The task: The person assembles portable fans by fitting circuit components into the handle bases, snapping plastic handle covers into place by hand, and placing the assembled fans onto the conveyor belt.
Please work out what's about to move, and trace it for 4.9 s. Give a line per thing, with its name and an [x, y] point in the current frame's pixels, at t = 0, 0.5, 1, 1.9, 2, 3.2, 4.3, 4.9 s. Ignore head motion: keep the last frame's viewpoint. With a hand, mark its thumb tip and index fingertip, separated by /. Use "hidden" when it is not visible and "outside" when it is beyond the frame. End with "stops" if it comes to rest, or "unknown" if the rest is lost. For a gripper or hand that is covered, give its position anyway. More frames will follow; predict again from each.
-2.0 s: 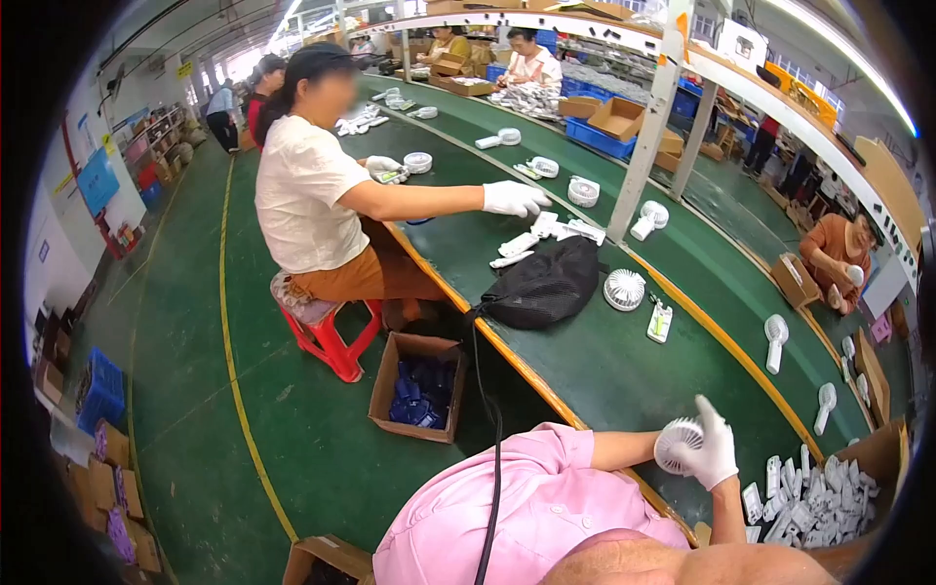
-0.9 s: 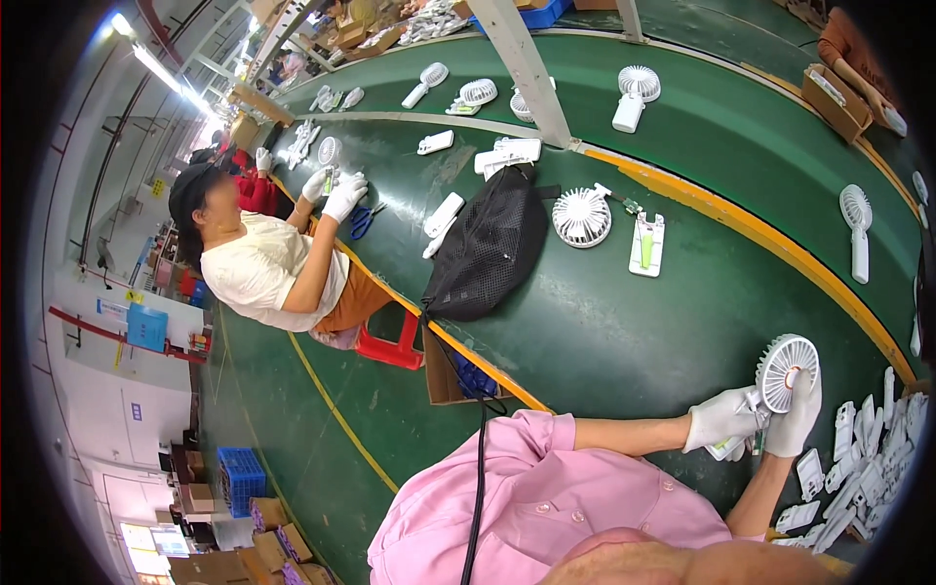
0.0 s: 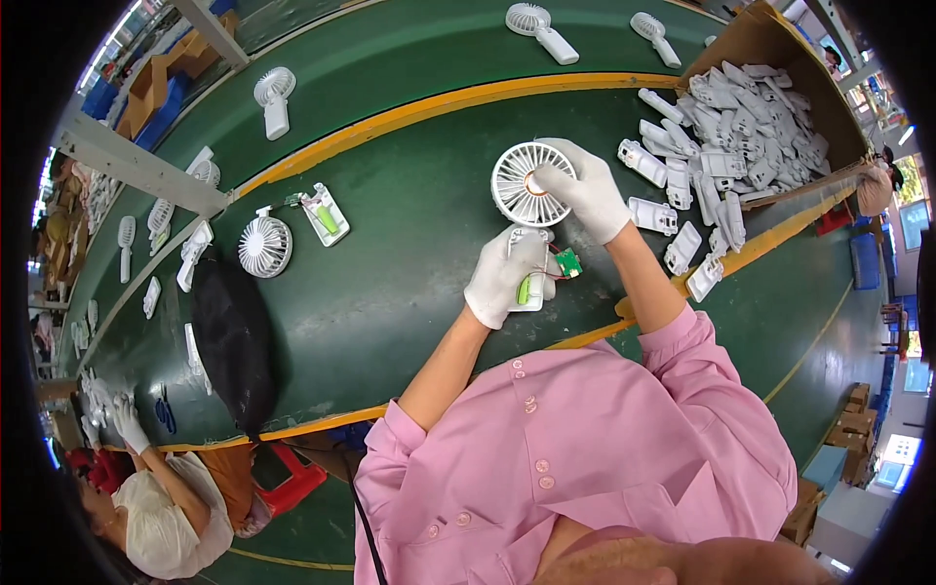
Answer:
white portable fan: [531, 216] [488, 211] [514, 217] [511, 219] [511, 219] [523, 222] [511, 216] [507, 214]
left hand: [537, 241]/[547, 240] [479, 209]/[512, 224] [511, 222]/[536, 237] [503, 210]/[535, 232] [504, 211]/[535, 233] [527, 233]/[547, 245] [517, 219]/[536, 218] [517, 222]/[530, 221]
right hand: [541, 173]/[532, 153] [543, 243]/[542, 226] [530, 233]/[519, 214] [538, 238]/[524, 223] [540, 238]/[526, 223] [549, 248]/[529, 233] [534, 240]/[518, 211] [568, 271]/[567, 247]

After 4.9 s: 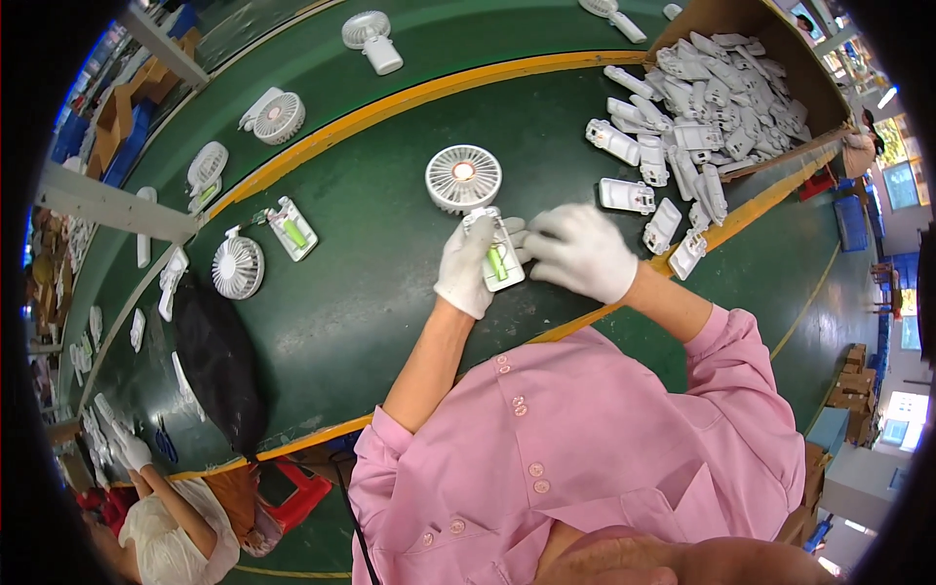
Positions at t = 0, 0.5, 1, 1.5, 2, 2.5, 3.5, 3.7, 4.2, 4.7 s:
white portable fan: [474, 209] [471, 209] [471, 211] [472, 212] [464, 202] [478, 201] [469, 197] [479, 199] [439, 205] [450, 196]
white plastic handle cover: [626, 195] [597, 198] [532, 180] [517, 228] [504, 223] [499, 238] [505, 234] [506, 233] [487, 234] [484, 238]
left hand: [485, 217]/[500, 214] [482, 219]/[496, 210] [482, 214]/[496, 215] [480, 223]/[490, 216] [441, 207]/[488, 190] [445, 211]/[507, 201] [482, 210]/[490, 191] [497, 216]/[496, 194] [471, 220]/[473, 195] [478, 222]/[483, 200]
right hand: [543, 261]/[539, 237] [594, 179]/[581, 163] [549, 175]/[548, 128] [527, 255]/[506, 243] [510, 252]/[508, 179] [504, 263]/[491, 198] [509, 241]/[504, 214] [498, 246]/[506, 237] [479, 250]/[488, 247] [482, 248]/[496, 253]

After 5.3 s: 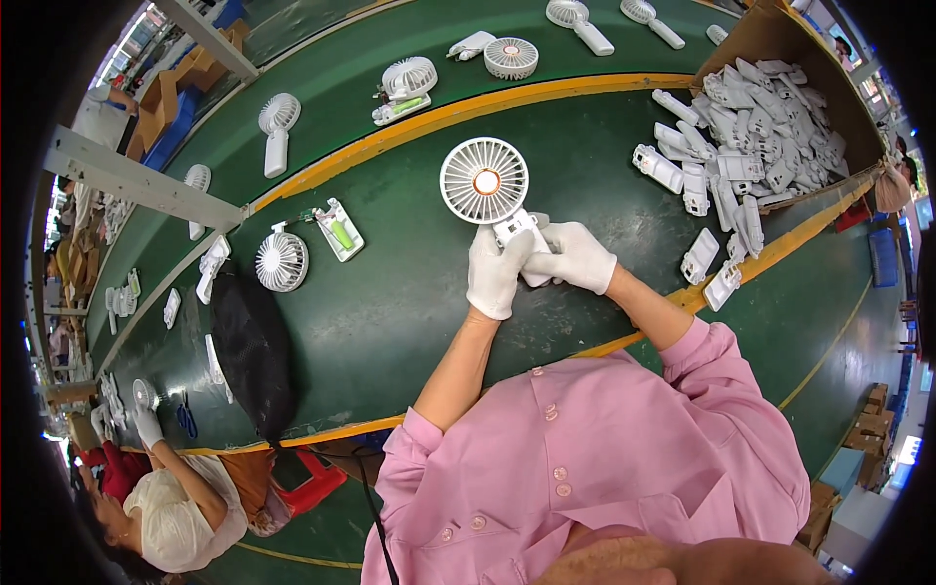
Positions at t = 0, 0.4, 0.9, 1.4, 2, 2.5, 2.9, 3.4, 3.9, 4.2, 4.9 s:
white portable fan: [497, 205] [458, 174] [410, 52] [434, 47] stops
white portable fan: [503, 56] [503, 56] [503, 56] [570, 47] [554, 162] [539, 158] [519, 162] [609, 200] [558, 216] [552, 227] [526, 225]
white plastic handle cover: [526, 247] [505, 186] [459, 112] [428, 67] stops
left hand: [524, 236]/[521, 211] [516, 221]/[497, 192] [539, 232]/[529, 207] [556, 223]/[549, 200] [548, 239]/[490, 187] [559, 253]/[562, 248] [576, 282]/[575, 276] [539, 240]/[545, 226] [566, 256]/[569, 242] [554, 244]/[568, 256] [519, 228]/[545, 238]
right hand: [525, 265]/[532, 262] [507, 197]/[495, 172] [399, 69]/[401, 54] [567, 52]/[587, 36] [581, 116]/[588, 76] [565, 102]/[540, 90] [538, 103]/[520, 89] [654, 154]/[622, 126] [559, 164]/[552, 143] [552, 174]/[546, 152] [570, 271]/[571, 256]

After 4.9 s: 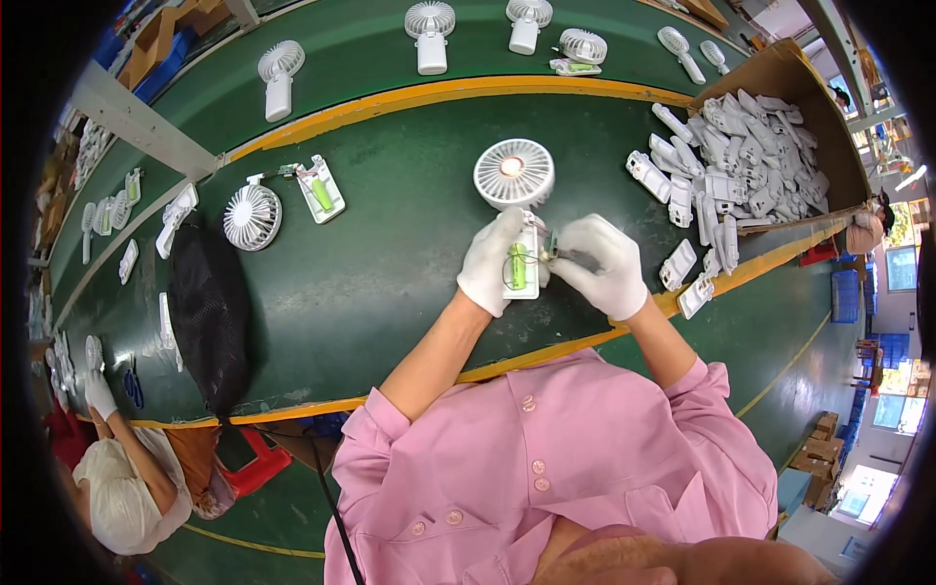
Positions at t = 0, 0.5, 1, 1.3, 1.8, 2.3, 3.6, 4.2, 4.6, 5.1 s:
left hand: [510, 211]/[533, 225] [534, 234]/[550, 234] [534, 233]/[549, 235] [511, 209]/[541, 224] [515, 207]/[547, 243] [521, 212]/[548, 244] [533, 231]/[550, 220] [519, 220]/[532, 222] stops
right hand: [558, 260]/[562, 245] [548, 258]/[535, 238] [547, 262]/[532, 239] [543, 269]/[527, 249] [554, 238]/[540, 223] [557, 244]/[539, 224] [542, 245]/[522, 202] [531, 305]/[521, 276] [545, 296]/[522, 284] [541, 298]/[526, 286]

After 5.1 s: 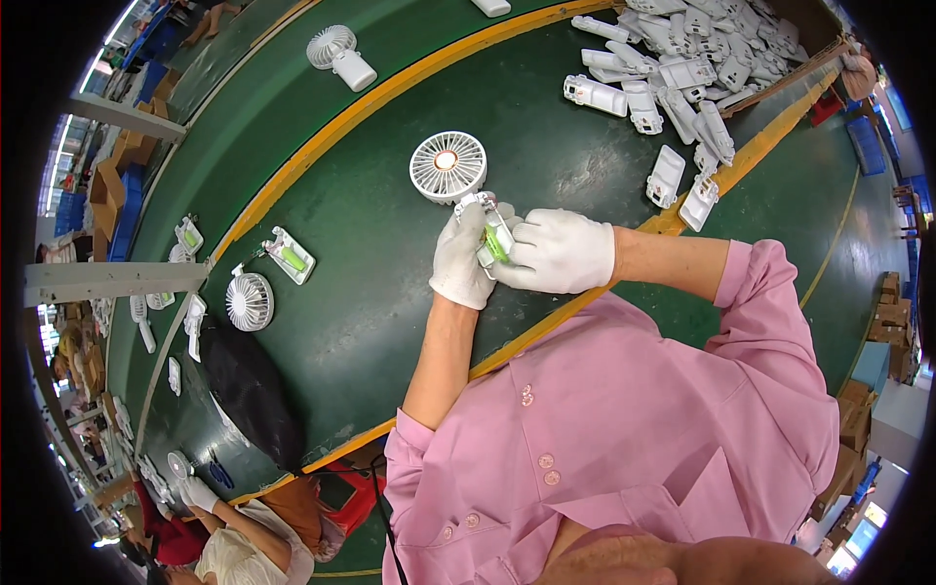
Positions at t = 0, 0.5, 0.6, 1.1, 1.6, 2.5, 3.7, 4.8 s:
white plastic handle cover: [595, 95] [595, 95] [595, 95] [595, 95] [595, 95] [595, 95] [499, 190] [487, 220]
right hand: [522, 270]/[501, 265] [523, 275]/[502, 268] [520, 273]/[499, 266] [502, 272]/[497, 255] [503, 216]/[495, 196] [500, 236]/[491, 220] [498, 200]/[503, 197] [516, 252]/[498, 184]

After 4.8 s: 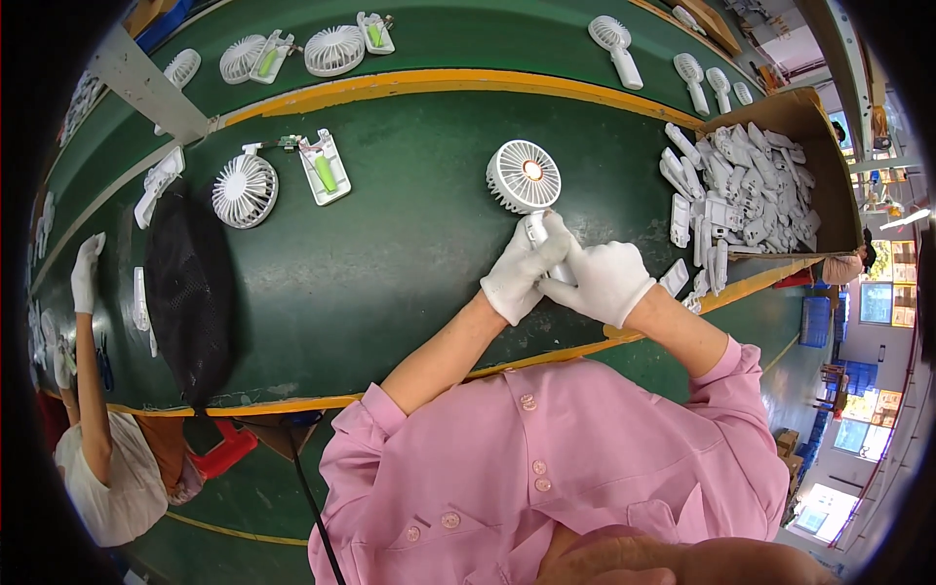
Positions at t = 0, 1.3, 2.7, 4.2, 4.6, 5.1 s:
white portable fan: [532, 205] [501, 203] [495, 199] [527, 199] [519, 191] [511, 199]
white plastic handle cover: [550, 249] [547, 241] [542, 240] [555, 256] [556, 228] [544, 239]
left hand: [560, 237]/[565, 224] [537, 229]/[536, 211] [539, 225]/[532, 206] [529, 215]/[522, 197] [528, 207]/[548, 203] [507, 190]/[533, 198]
right hand: [549, 287]/[560, 221] [515, 258]/[521, 240] [510, 249]/[517, 244] [567, 219]/[523, 242] [535, 244]/[544, 212] [529, 247]/[549, 212]

